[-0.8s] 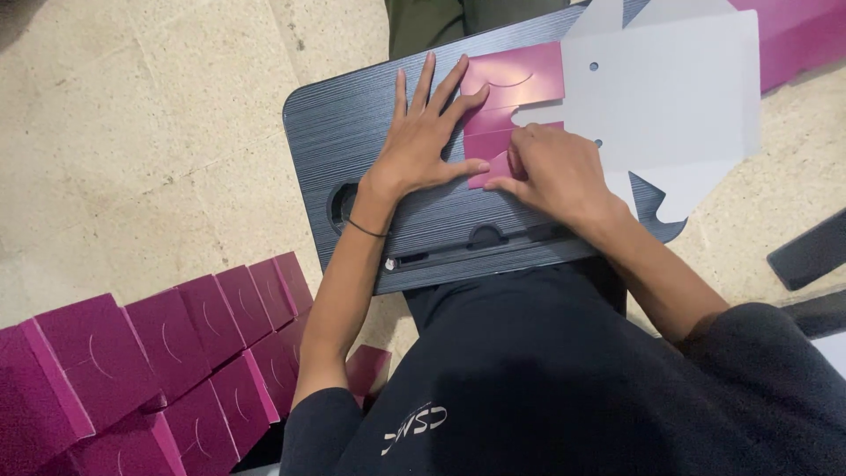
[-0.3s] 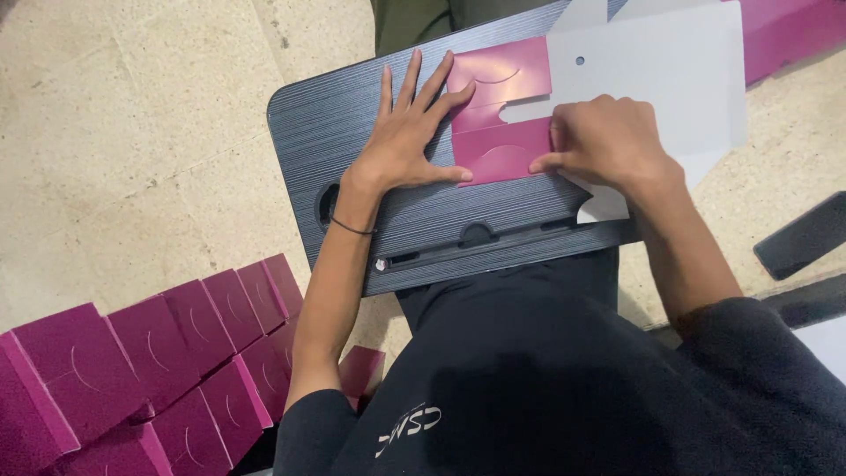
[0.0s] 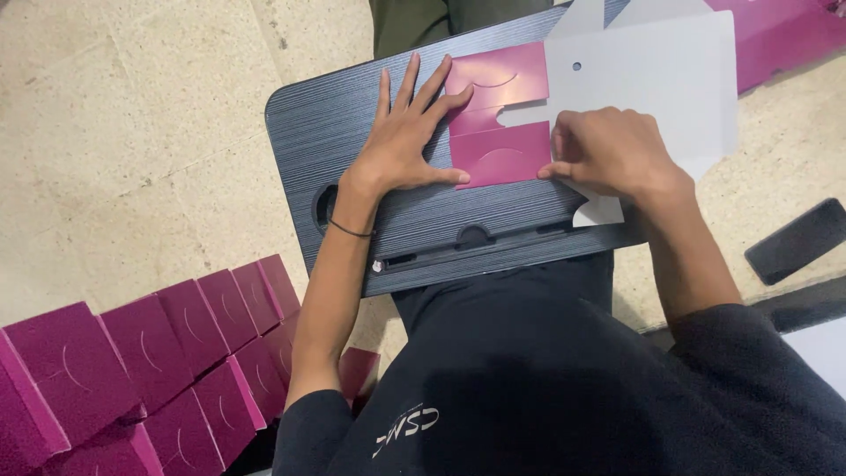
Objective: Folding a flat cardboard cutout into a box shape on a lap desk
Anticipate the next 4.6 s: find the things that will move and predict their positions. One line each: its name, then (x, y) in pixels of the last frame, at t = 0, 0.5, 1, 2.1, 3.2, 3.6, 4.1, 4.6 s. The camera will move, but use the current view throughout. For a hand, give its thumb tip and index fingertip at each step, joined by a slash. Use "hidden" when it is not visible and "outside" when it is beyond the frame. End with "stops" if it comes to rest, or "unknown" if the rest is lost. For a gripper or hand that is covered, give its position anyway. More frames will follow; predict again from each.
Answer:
magenta and white cardboard box cutout: (594, 102) (551, 101) (510, 102) (514, 99) (428, 117) stops
left hand: (472, 186)/(471, 93) (433, 191)/(430, 91) (427, 154)/(413, 108) (495, 150)/(480, 75) (404, 140)/(386, 97) (434, 164)/(389, 111) (468, 162)/(428, 57) (479, 168)/(428, 53)
right hand: (541, 175)/(570, 157) (581, 183)/(570, 171) (548, 183)/(528, 172) (490, 165)/(531, 152) (514, 179)/(500, 171) (500, 155)/(507, 120) (465, 170)/(497, 136) (478, 160)/(511, 108)

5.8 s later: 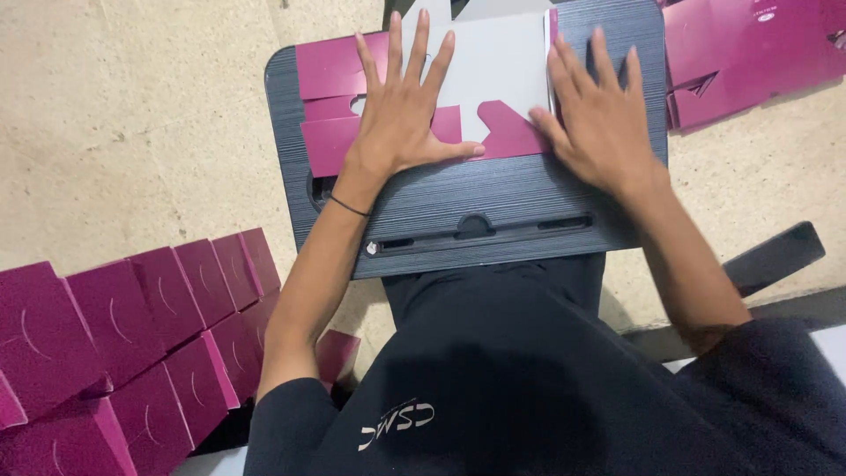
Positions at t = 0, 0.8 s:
right hand: (531, 111)/(551, 50) (561, 144)/(553, 113)

